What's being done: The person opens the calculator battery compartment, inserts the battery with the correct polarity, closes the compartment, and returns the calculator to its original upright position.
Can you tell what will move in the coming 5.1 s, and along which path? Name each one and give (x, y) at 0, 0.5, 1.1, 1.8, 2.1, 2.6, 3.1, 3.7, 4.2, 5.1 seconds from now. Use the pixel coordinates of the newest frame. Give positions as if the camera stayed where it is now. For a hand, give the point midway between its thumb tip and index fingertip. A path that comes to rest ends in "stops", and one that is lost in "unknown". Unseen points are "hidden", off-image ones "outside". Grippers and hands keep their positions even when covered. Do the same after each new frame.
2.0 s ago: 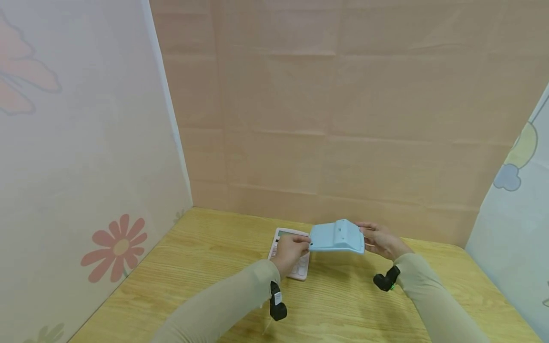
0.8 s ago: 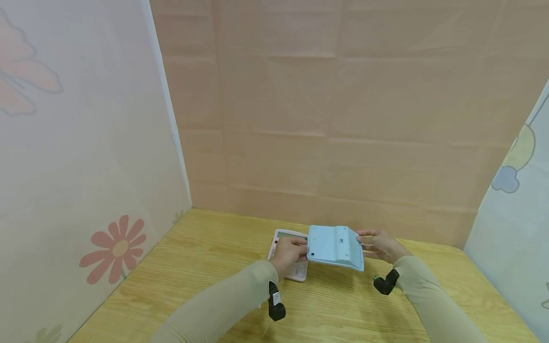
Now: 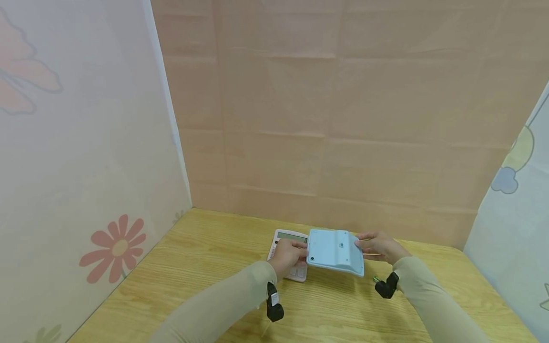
light blue calculator: (335, 252) (337, 263) (339, 291) (340, 302) stops
light blue battery cover: (345, 248) (347, 261) (349, 288) (349, 296) stops
left hand: (314, 253) (315, 265) (314, 294) (317, 305) (317, 309) stops
right hand: (363, 244) (366, 258) (367, 285) (368, 292) stops

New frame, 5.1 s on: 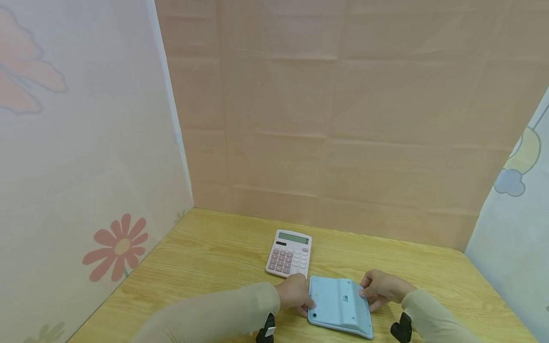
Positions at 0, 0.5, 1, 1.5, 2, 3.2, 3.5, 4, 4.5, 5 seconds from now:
right hand: (368, 297) (368, 297) (368, 297) (368, 297) (362, 283) (351, 298) (352, 299) (354, 298) (354, 296) (358, 305)

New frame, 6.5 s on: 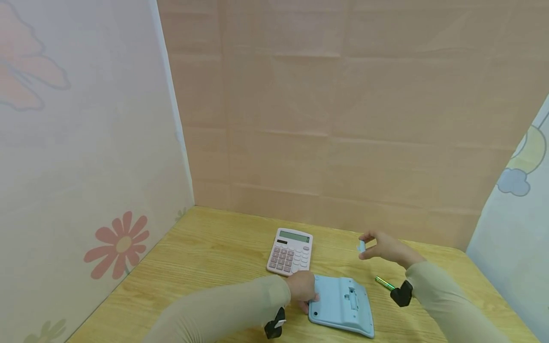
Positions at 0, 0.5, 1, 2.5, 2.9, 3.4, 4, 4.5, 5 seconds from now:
light blue battery cover: (362, 249) (357, 258) (356, 265) stops
right hand: (366, 252) (362, 262) (360, 270) (359, 272) (360, 272) (361, 258) (386, 246) (386, 277) (385, 285)

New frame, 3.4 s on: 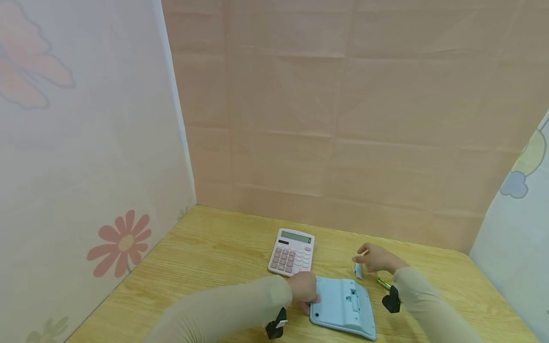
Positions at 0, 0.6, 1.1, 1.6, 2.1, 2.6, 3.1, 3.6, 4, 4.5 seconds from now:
green battery: (385, 285) (385, 285) (385, 285) (387, 285) (387, 285) (388, 284) (377, 273) (372, 261) (373, 264) (361, 274)
right hand: (363, 260) (388, 247) (388, 279) (386, 287) (387, 288) (387, 288) (377, 275) (373, 262) (375, 265) (363, 273)

